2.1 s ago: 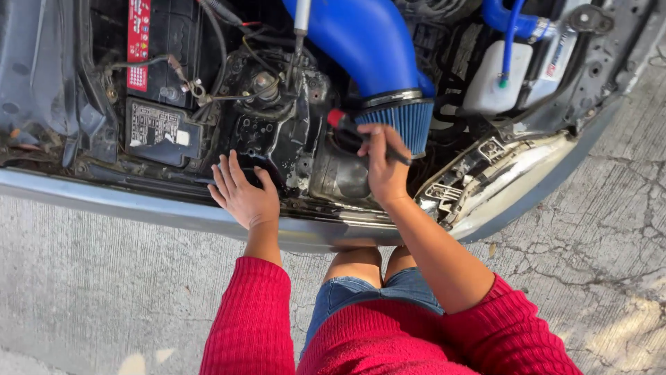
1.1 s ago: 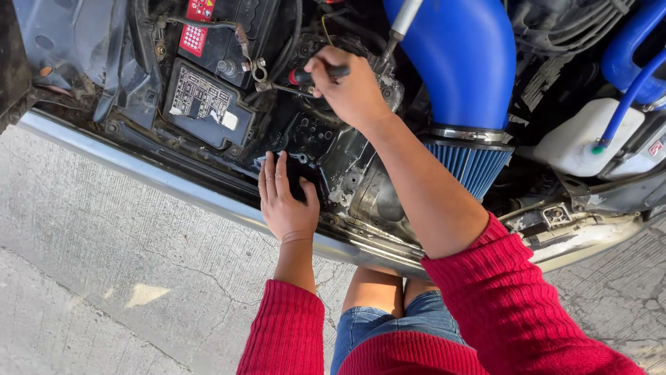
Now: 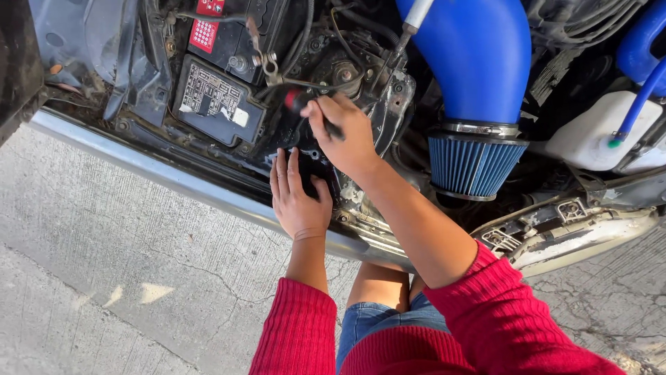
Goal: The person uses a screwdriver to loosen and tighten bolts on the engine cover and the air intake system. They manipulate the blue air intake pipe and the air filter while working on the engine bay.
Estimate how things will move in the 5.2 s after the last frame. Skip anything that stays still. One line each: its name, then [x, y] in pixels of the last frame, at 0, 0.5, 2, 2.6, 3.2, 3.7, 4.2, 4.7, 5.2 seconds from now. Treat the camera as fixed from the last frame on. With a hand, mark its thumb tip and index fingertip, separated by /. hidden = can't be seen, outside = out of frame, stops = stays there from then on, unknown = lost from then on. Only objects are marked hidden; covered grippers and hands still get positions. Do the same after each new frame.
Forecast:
small black-handled brush with red collar: [312, 112] [305, 115] [296, 151] [367, 145] [463, 115] [437, 202] [409, 200] [412, 193] [409, 161]
left hand: [309, 177]/[293, 149] [311, 178]/[294, 149] [302, 180]/[304, 179] [306, 180]/[317, 185] stops
right hand: [313, 106]/[310, 115] [301, 102]/[309, 117] [292, 141]/[303, 154] [360, 142]/[366, 154] [480, 101]/[456, 109] [450, 180]/[433, 198] [415, 199]/[416, 198] [405, 189]/[409, 195] [403, 163]/[409, 152]

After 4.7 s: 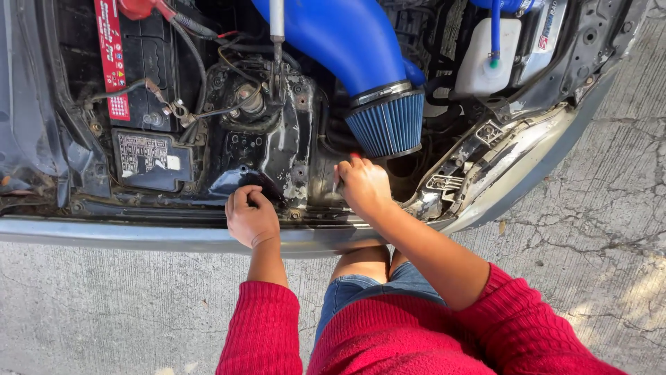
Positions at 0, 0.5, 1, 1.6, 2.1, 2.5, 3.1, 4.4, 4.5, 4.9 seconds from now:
small black-handled brush with red collar: [347, 172] [338, 148] [337, 138] hidden hidden hidden hidden [381, 185] [393, 188] [444, 195]
left hand: [250, 193]/[260, 192] [250, 191]/[262, 192] [251, 190]/[263, 192] [252, 191]/[264, 192] [254, 192]/[266, 193] [254, 191]/[264, 193] [253, 192]/[266, 193] [252, 188]/[265, 189] [252, 188]/[264, 189] [270, 198]/[280, 197]
right hand: [338, 171]/[345, 175] [332, 151]/[337, 141] [335, 128]/[335, 130] [331, 133]/[337, 136] [331, 148]/[338, 141] [330, 128]/[337, 109] [331, 135]/[340, 122] [390, 216]/[384, 200] [399, 216]/[395, 204] [456, 211]/[449, 200]

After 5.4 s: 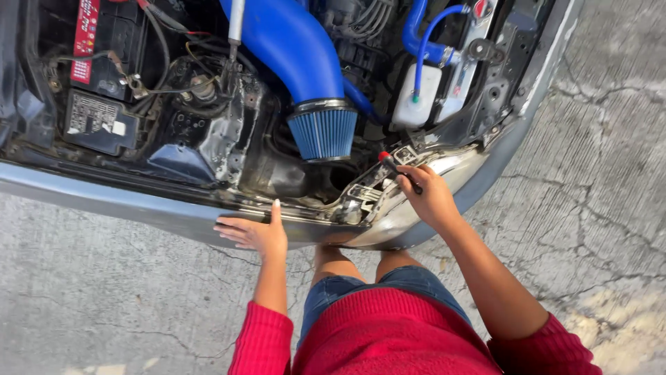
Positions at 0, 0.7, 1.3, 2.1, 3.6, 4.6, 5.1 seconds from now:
small black-handled brush with red collar: [396, 170] [365, 162] hidden hidden [384, 176] [391, 184] [404, 162]
left hand: [279, 206]/[221, 220] [296, 221]/[220, 218] [297, 220]/[219, 220] [299, 223]/[220, 222] [298, 220]/[219, 217] [297, 218]/[221, 218] [295, 202]/[263, 234]
right hand: [402, 178]/[396, 169] [358, 165]/[356, 160] [360, 158]/[367, 159] [358, 146]/[362, 144] [389, 209]/[380, 193] [396, 219]/[390, 196] [414, 178]/[404, 158]

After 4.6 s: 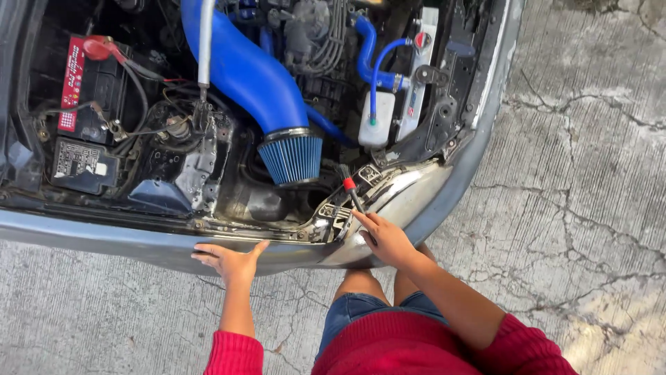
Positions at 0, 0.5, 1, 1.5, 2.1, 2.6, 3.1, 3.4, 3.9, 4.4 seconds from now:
small black-handled brush with red collar: [356, 201] [364, 180] [347, 115] [339, 119] [344, 123] [343, 111] [339, 111] [335, 107] [348, 102] hidden
left hand: [268, 240]/[196, 245] [268, 225]/[238, 258] [266, 232]/[239, 256] [261, 231]/[239, 257] [264, 230]/[239, 255] stops
right hand: [364, 233]/[356, 213] [375, 194]/[364, 176] [350, 120]/[345, 112] [346, 123]/[336, 116] [342, 124]/[343, 125] [345, 112]/[336, 108] [339, 108]/[343, 110] [333, 107]/[337, 111] [343, 103]/[341, 101] [345, 108]/[350, 112]

